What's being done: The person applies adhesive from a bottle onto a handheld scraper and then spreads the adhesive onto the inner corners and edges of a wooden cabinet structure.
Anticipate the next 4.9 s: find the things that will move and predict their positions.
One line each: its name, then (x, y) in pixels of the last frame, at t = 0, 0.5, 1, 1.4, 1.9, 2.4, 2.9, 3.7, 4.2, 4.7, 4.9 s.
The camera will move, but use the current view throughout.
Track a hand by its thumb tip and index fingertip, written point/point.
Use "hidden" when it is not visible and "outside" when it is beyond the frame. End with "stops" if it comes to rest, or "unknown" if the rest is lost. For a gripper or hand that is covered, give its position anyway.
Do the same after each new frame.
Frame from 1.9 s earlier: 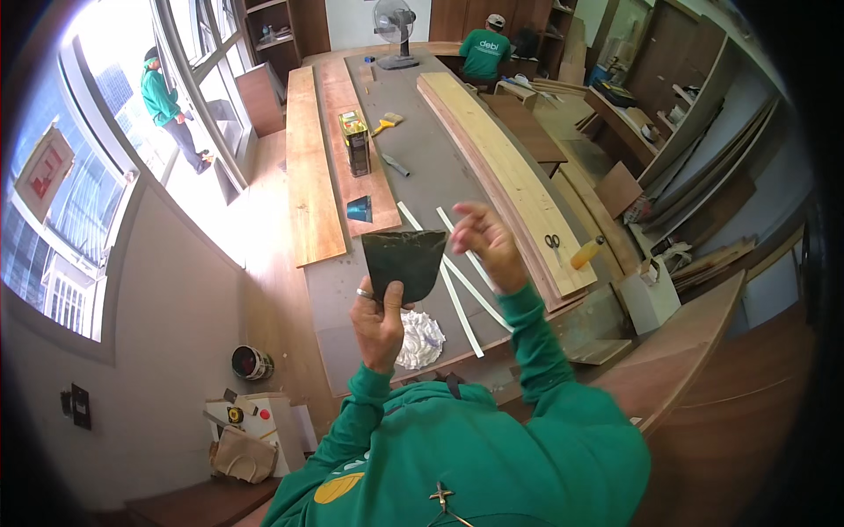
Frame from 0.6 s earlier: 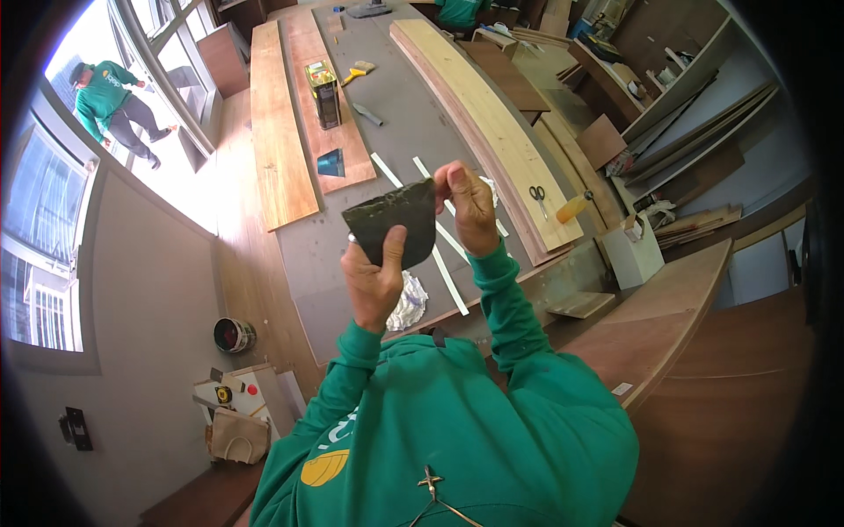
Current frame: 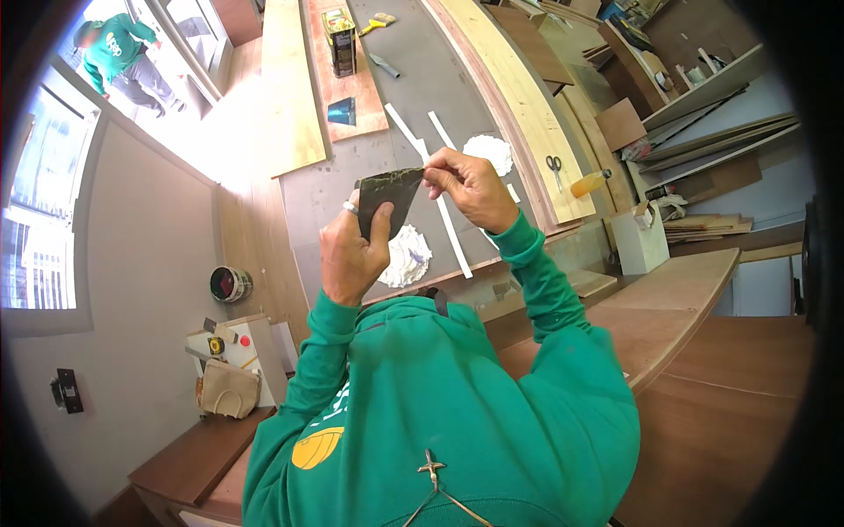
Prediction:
dark metal scraper: (388, 202) (372, 200) (363, 211) (349, 214) (350, 215) (346, 206) (344, 205) (344, 204) (343, 205) (343, 212) (345, 216)
left hand: (387, 208)/(376, 195) (369, 208)/(355, 198) (365, 215)/(355, 209) (351, 218)/(342, 212) (353, 218)/(344, 213) (348, 212)/(339, 204) (347, 207)/(339, 202) (348, 209)/(341, 201) (346, 209)/(336, 199) (344, 215)/(338, 208) (342, 220)/(339, 207)
right hand: (426, 176)/(425, 177) (398, 188)/(402, 188) (410, 177)/(405, 184) (379, 191)/(387, 183) (384, 177)/(386, 181) (370, 194)/(378, 187) (368, 183)/(373, 188) (367, 175)/(370, 180) (358, 187)/(363, 188) (377, 176)/(370, 182) (405, 152)/(397, 154)

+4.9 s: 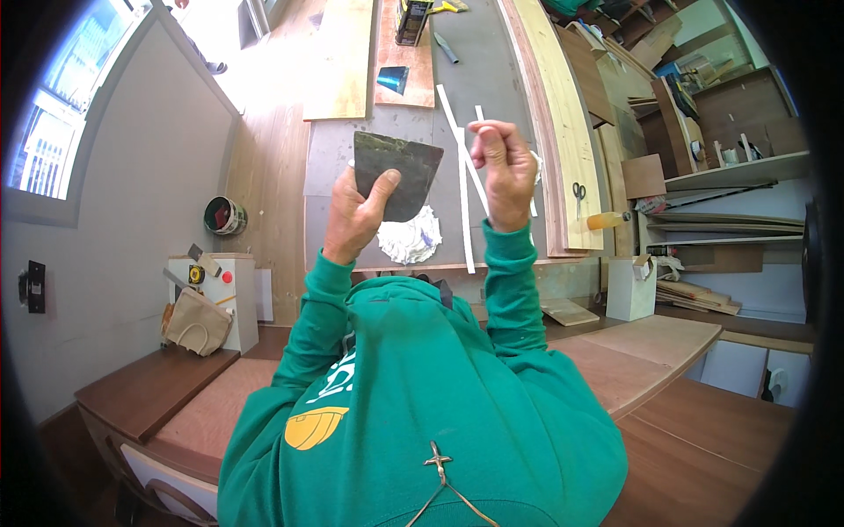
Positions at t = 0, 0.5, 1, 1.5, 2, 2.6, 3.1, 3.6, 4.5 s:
dark metal scraper: (397, 173) (390, 201) (417, 187) (407, 185) (379, 189) (511, 211) (616, 220) (633, 240) (639, 230)
left hand: (394, 175)/(392, 162) (366, 183)/(408, 193) (390, 188)/(398, 175) (386, 182)/(393, 172) (354, 176)/(354, 164) (506, 198)/(502, 185) (613, 221)/(608, 212) (635, 246)/(630, 245) (637, 236)/(634, 229)
right hand: (485, 131)/(473, 130) (406, 194)/(408, 139) (450, 166)/(451, 171) (542, 140)/(535, 132) (633, 206)/(629, 198) (619, 296)/(624, 291) (627, 222)/(619, 224) (647, 236)/(635, 228) (656, 230)/(648, 223)

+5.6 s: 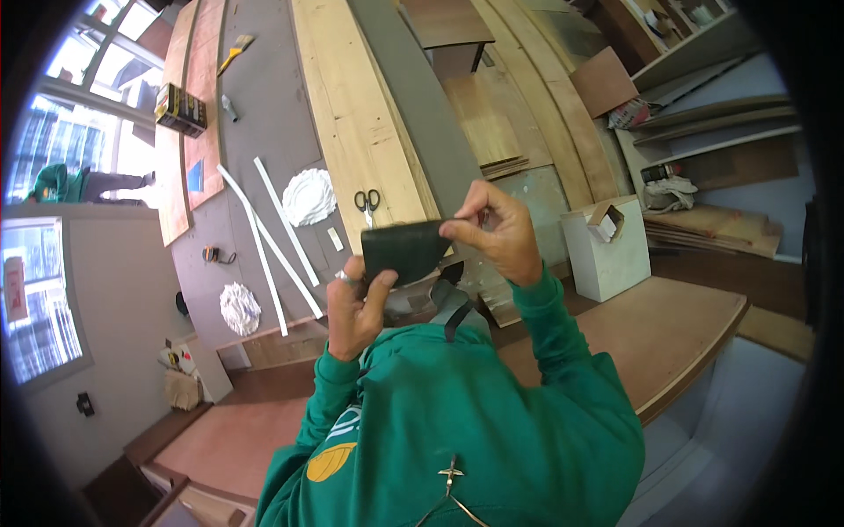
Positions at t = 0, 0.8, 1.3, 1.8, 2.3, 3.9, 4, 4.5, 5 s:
dark metal scraper: (404, 252) (428, 210) (526, 158) (539, 160) (521, 184) (570, 219) (582, 229) (617, 301) (596, 311)
left hand: (392, 272)/(389, 257) (451, 222)/(471, 218) (495, 160)/(519, 149) (529, 172)/(520, 165) (510, 199)/(504, 189) (581, 225)/(566, 233) (595, 240)/(581, 252) (619, 306)/(610, 323) (607, 318)/(598, 333)
right hand: (441, 233)/(461, 222) (435, 242)/(450, 205) (532, 134)/(524, 134) (544, 149)/(535, 146) (530, 163)/(520, 160) (546, 201)/(538, 196) (560, 222)/(556, 219) (613, 283)/(613, 288) (618, 261)/(609, 253)

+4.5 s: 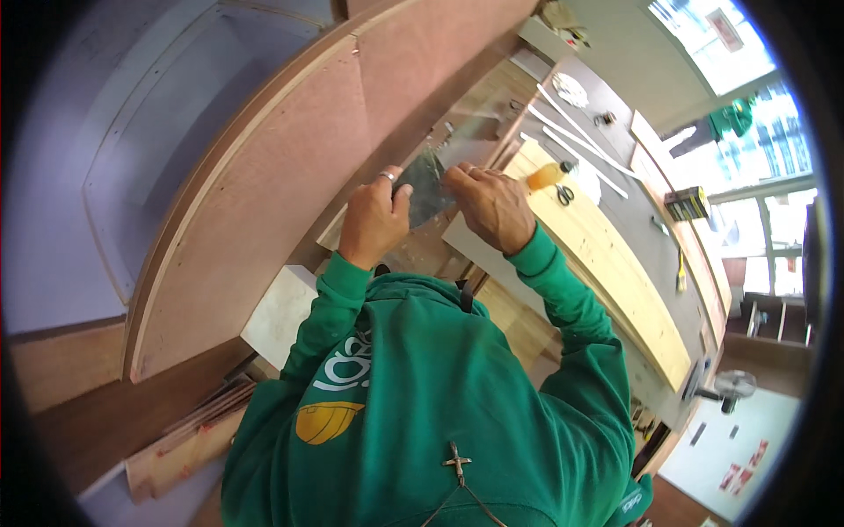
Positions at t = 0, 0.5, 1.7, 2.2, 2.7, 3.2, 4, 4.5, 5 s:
dark metal scraper: (422, 188) (402, 186) (583, 211) (587, 227) (461, 114) (220, 291) (161, 354) (164, 412) (185, 470)
plastic bottle of yellow adhesive: (546, 175) (546, 175) (546, 175) (529, 173) (303, 235) (147, 366) (103, 433) (124, 498) outside
left hand: (408, 189)/(398, 173) (387, 185)/(379, 170) (527, 193)/(524, 168) (534, 195)/(520, 178) (333, 248)/(288, 245) (156, 396)/(119, 365) (109, 462)/(80, 421) outside/(99, 491) unknown
right hand: (456, 194)/(455, 188) (463, 219)/(463, 227) (589, 214)/(587, 214) (599, 226)/(594, 226) (474, 107)/(461, 107) (218, 276)/(215, 279) (151, 339)/(147, 341) (151, 396)/(156, 405) (165, 454)/(175, 466)

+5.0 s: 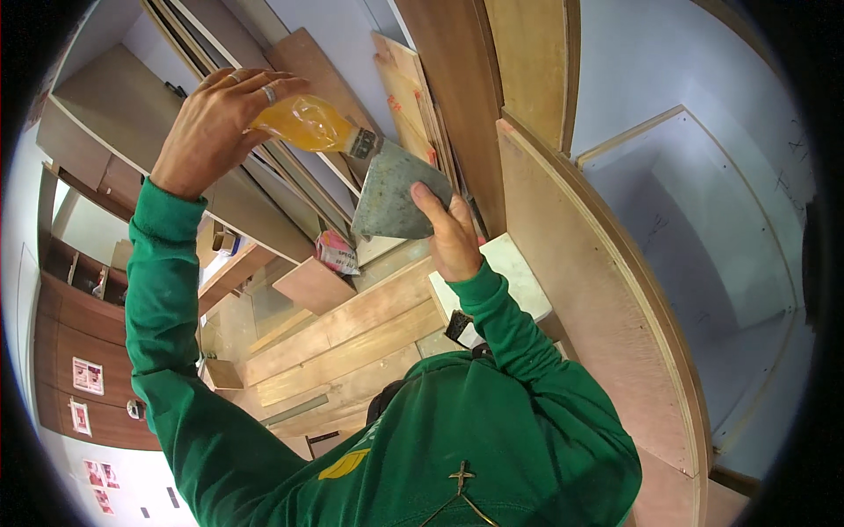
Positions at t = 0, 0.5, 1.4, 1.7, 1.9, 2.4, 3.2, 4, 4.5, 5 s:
dark metal scraper: (400, 195) (399, 180) (389, 180) (389, 195) (398, 201) (619, 135) (609, 159) (609, 156) (611, 154) (600, 156)
plastic bottle of yellow adhesive: (306, 124) (311, 113) (305, 120) (305, 140) (319, 152) (390, 254) (415, 280) (416, 278) stops
left hand: (267, 132)/(306, 80) (274, 121)/(308, 76) (271, 130)/(300, 87) (280, 147)/(302, 105) (294, 160)/(316, 121) (403, 268)/(399, 243) (431, 298)/(418, 265) stops
right hand: (422, 185)/(406, 177) (419, 171)/(403, 165) (409, 171)/(393, 164) (408, 185)/(394, 179) (410, 196)/(396, 187) (623, 144)/(615, 128) (631, 166)/(609, 158) (635, 163)/(611, 157) (634, 162)/(611, 156) (628, 166)/(604, 160)

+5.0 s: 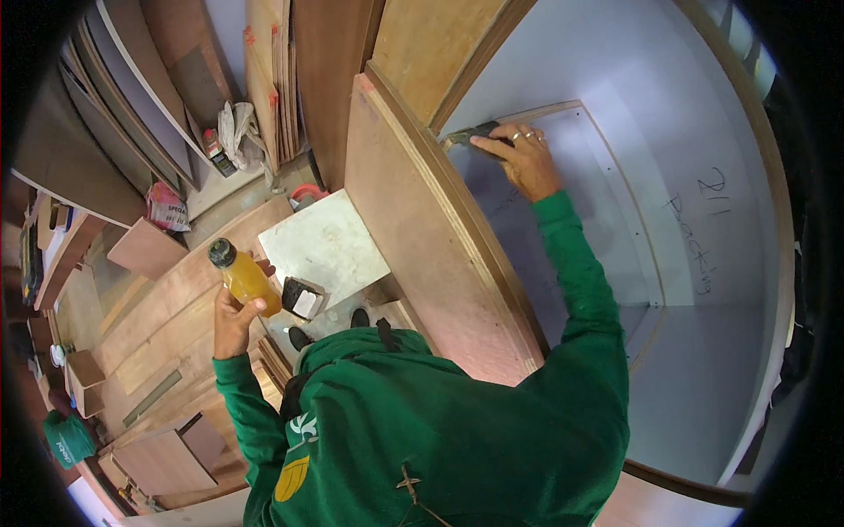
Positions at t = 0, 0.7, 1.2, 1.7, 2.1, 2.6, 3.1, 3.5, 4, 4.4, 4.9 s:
dark metal scraper: (475, 137) (504, 132) (490, 137) (506, 180) (476, 183) (476, 181) (475, 179) (470, 176) (475, 171) stops
plastic bottle of yellow adhesive: (247, 279) (248, 278) (266, 261) (390, 113) (412, 84) (418, 80) (413, 77) (421, 69) (431, 63) stops
left hand: (264, 300)/(250, 255) (268, 300)/(254, 254) (284, 287)/(266, 239) (337, 128)/(390, 68) (352, 72)/(428, 39) (366, 62)/(436, 35) (365, 60)/(431, 32) (369, 47)/(449, 26) (378, 39)/(460, 18) (384, 43)/(454, 17) (381, 43)/(449, 19)
right hand: (505, 154)/(479, 143) (526, 149)/(501, 135) (518, 153)/(500, 137) (528, 174)/(507, 162) (498, 176)/(473, 164) (501, 176)/(473, 158) (499, 176)/(472, 160) (496, 174)/(470, 157) (500, 170)/(474, 154) stops

